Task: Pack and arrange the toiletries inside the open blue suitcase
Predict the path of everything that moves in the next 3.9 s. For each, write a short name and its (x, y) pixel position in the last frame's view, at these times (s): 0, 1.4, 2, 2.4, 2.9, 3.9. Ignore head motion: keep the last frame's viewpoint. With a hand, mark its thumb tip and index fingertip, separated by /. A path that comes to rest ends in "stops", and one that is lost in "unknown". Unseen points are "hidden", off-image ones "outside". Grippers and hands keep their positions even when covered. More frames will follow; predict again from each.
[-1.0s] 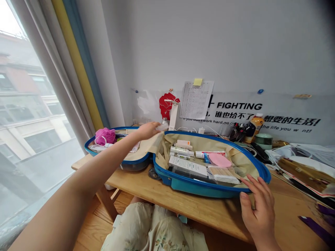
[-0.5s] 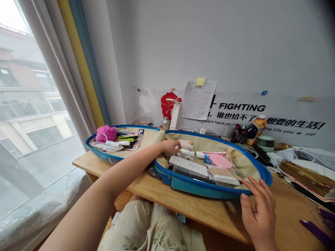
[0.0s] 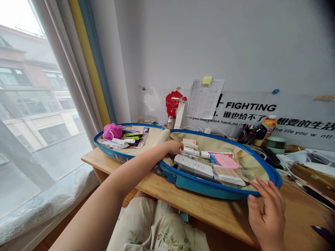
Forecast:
white tube with white cap: (125, 142) (126, 142) (202, 152) (198, 159) (196, 157) (195, 158)
slim white tube: (119, 141) (119, 141) (119, 141) (119, 141) (119, 141) (127, 141)
left hand: (181, 152)/(183, 149) (120, 136)/(122, 134) (198, 156)/(198, 151) (196, 161)/(195, 158) (196, 152)/(196, 148) (135, 133)/(134, 130)

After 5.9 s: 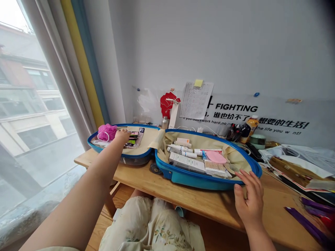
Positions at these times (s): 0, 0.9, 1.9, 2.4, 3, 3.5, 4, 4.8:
green stick-shaped toiletry: (126, 138) (174, 139) (182, 154) stops
green stick-shaped toiletry: (131, 142) (131, 142) (131, 142) (130, 142) (130, 141) (156, 129) (186, 158) (181, 154)
left hand: (131, 136)/(132, 133) (176, 136)/(179, 133) (160, 129)/(164, 127) (131, 141)/(131, 137) (132, 140)/(131, 136) (158, 129)/(159, 127) (185, 150)/(187, 149) (180, 151)/(181, 151)

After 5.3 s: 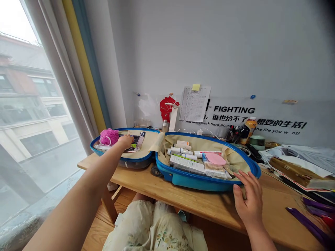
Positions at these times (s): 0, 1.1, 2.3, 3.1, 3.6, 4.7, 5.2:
slim dark cosmetic pencil: (130, 145) (171, 140) hidden hidden hidden hidden hidden
small dark cosmetic stick: (130, 149) hidden (133, 148) (127, 150) hidden (191, 148) (192, 154)
left hand: (135, 144)/(133, 140) (171, 139)/(174, 136) (140, 146)/(143, 144) (132, 155)/(132, 152) unknown

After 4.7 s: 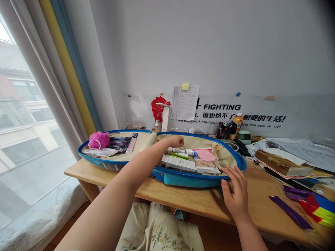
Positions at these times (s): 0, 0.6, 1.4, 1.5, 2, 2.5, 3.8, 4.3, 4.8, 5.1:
pink bath loofah: (99, 141) (99, 141) (99, 141) (99, 141) (101, 141) (153, 123) (214, 150) stops
flat white packet: (102, 152) (102, 152) (102, 152) (102, 152) (102, 152) (102, 152) (102, 152) (99, 151) (97, 150) (124, 122)
left hand: (183, 146)/(183, 145) (187, 156)/(186, 152) (168, 129)/(170, 127) (156, 127)/(158, 124) (105, 141)/(98, 137) (145, 123)/(147, 120) (166, 132)/(167, 128) unknown

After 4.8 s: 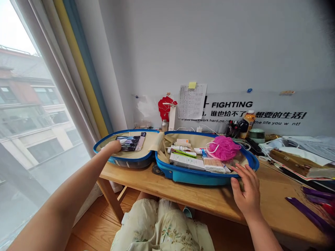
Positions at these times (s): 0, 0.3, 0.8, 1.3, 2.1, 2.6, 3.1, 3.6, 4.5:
toothbrush multipack: (130, 142) (130, 142) (130, 142) (130, 142) (129, 143) (137, 134) (171, 139) (179, 154) (174, 154)
flat white packet: (111, 148) (135, 121) (197, 137) (198, 150) stops
left hand: (126, 144)/(124, 141) (133, 126)/(136, 125) (191, 141)/(196, 132) (204, 157)/(204, 149) (132, 152)/(135, 140) (130, 139)/(135, 133) (159, 139)/(170, 136) (168, 147)/(180, 149) (164, 147)/(173, 142)

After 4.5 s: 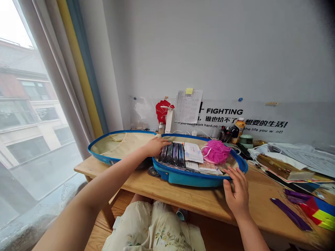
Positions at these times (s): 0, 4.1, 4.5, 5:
toothbrush multipack: (173, 155) (208, 159) (211, 159) (214, 159)
left hand: (161, 149)/(169, 144) (125, 151)/(131, 149) stops
right hand: (225, 180)/(222, 170) (224, 154)/(226, 156) (218, 164)/(224, 163) (222, 162)/(223, 161)

